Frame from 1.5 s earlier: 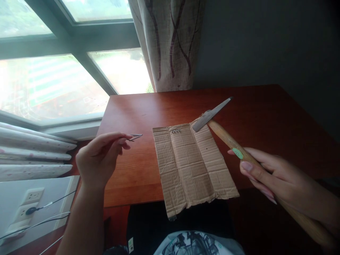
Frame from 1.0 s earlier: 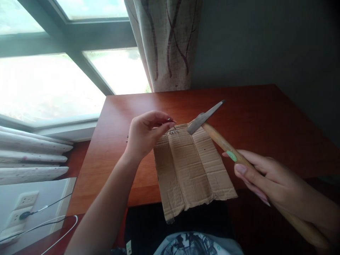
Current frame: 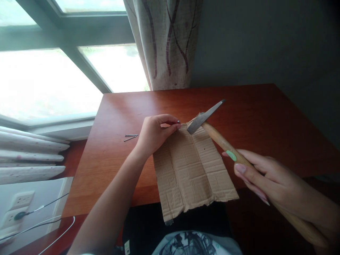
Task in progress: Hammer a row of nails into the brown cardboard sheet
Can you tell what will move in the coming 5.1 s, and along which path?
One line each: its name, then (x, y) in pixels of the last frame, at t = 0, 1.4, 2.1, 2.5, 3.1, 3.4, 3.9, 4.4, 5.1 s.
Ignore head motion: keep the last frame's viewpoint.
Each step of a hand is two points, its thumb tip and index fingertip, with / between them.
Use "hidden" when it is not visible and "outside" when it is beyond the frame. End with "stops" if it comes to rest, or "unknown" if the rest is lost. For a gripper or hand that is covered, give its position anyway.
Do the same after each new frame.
wooden-handled hammer: (231, 152) (228, 141) (221, 138) (222, 138) (219, 143) (218, 143) (221, 142) (221, 139) (215, 145)
steel nail: (180, 125) (178, 125) (177, 126) (177, 126) (177, 128) (175, 130) (172, 133) stops
left hand: (180, 125)/(179, 126) (179, 127)/(180, 126) (178, 127)/(180, 128) (178, 127)/(180, 128) (178, 128)/(180, 129) (177, 131)/(177, 126) (174, 139)/(174, 131) stops
right hand: (234, 165)/(222, 158) (228, 157)/(217, 152) (220, 153)/(210, 145) (220, 152)/(209, 145) (221, 156)/(207, 148) (220, 157)/(206, 148) (221, 156)/(211, 146) (219, 155)/(209, 144) (214, 158)/(204, 149)

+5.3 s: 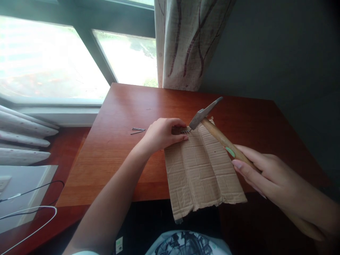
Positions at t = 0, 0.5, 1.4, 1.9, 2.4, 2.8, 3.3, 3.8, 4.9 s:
wooden-handled hammer: (230, 148) (235, 148) (228, 149) (228, 148) (226, 149) (225, 150) (247, 145) (262, 152) (243, 157)
left hand: (187, 138)/(186, 130) (187, 138)/(186, 130) (187, 138)/(186, 130) (187, 138)/(186, 130) (187, 138)/(186, 129) (187, 138)/(186, 130) (187, 137)/(186, 129) (158, 123)/(156, 124) (133, 136)/(131, 136)
right hand: (231, 160)/(217, 151) (236, 160)/(224, 155) (230, 160)/(217, 150) (229, 161)/(217, 152) (228, 159)/(216, 151) (226, 160)/(214, 152) (248, 161)/(240, 158) (262, 163)/(249, 154) (245, 164)/(236, 166)

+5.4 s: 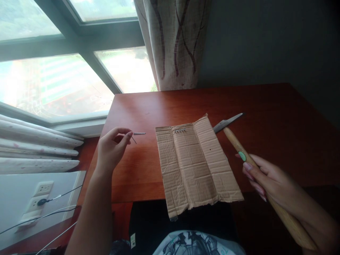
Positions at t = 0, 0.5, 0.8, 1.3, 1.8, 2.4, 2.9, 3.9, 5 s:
wooden-handled hammer: (243, 153) (241, 154) (240, 154) (241, 154) (242, 153) (242, 153) (251, 149) (238, 143) (230, 141)
steel nail: (133, 140) (134, 141) (137, 139) (166, 116) (186, 122) (187, 123) (188, 124) stops
left hand: (133, 134)/(131, 134) (138, 134)/(137, 134) (140, 136)/(138, 131) (171, 120)/(164, 118) (186, 123)/(185, 123) (186, 125)/(187, 126) (184, 127)/(187, 127) stops
right hand: (243, 161)/(245, 170) (241, 162)/(243, 169) (240, 162)/(242, 170) (240, 162)/(243, 172) (242, 162)/(243, 170) (241, 162)/(244, 171) (251, 160)/(245, 160) (237, 159)/(233, 164) (230, 153)/(217, 146)

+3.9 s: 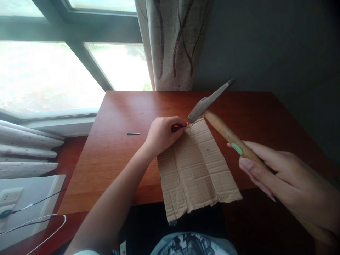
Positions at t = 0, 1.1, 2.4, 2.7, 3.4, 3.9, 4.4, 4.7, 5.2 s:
wooden-handled hammer: (236, 145) (229, 143) (229, 144) (232, 146) (230, 145) (224, 144) (227, 146) (228, 146) (224, 149)
left hand: (183, 128)/(186, 128) (182, 129)/(185, 129) (181, 131)/(184, 130) (177, 133)/(179, 124) (175, 142)/(170, 133) stops
right hand: (237, 160)/(232, 164) (230, 154)/(216, 147) (230, 157)/(217, 150) (232, 159)/(223, 159) (229, 160)/(217, 150) (224, 157)/(214, 149) (225, 159)/(215, 151) (227, 160)/(218, 156) (224, 161)/(217, 157)

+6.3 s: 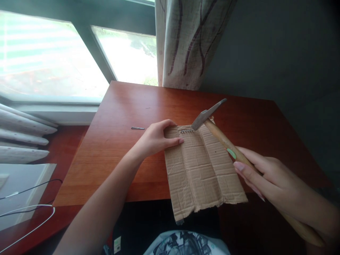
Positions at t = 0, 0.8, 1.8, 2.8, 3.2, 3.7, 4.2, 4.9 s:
wooden-handled hammer: (232, 149) (242, 147) (254, 151) (249, 152) stops
steel nail: (138, 129) (138, 129) (138, 129) (140, 129) (142, 129) (147, 134) (148, 136) (182, 121)
steel nail: (138, 127) (138, 127) (138, 127) (156, 119) (176, 114) stops
left hand: (184, 141)/(177, 132) (183, 136)/(177, 119) (135, 129)/(134, 130) (135, 131)/(133, 132) (140, 131)/(136, 131) (148, 133)/(147, 134) (152, 137)/(153, 134) (180, 120)/(175, 117)
right hand: (231, 161)/(219, 153) (243, 161)/(240, 167) (256, 161)/(243, 155) (250, 161)/(238, 156) (250, 162)/(238, 157) (250, 162)/(237, 157) stops

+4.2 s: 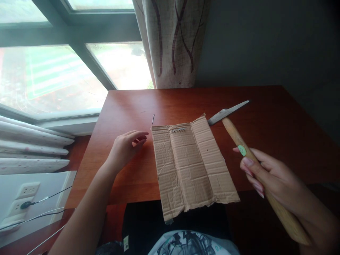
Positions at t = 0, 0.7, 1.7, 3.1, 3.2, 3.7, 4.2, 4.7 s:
wooden-handled hammer: (242, 147) (241, 147) (244, 148) (232, 144) stops
steel nail: (142, 139) (166, 122) (186, 123) (188, 123) stops
left hand: (145, 140)/(148, 137) (163, 122)/(159, 119) (186, 124)/(186, 125) (186, 125)/(189, 125) stops
right hand: (241, 158)/(232, 153) (241, 156)/(231, 152) (243, 156)/(234, 152) (232, 158)/(221, 155) (232, 158)/(221, 154) stops

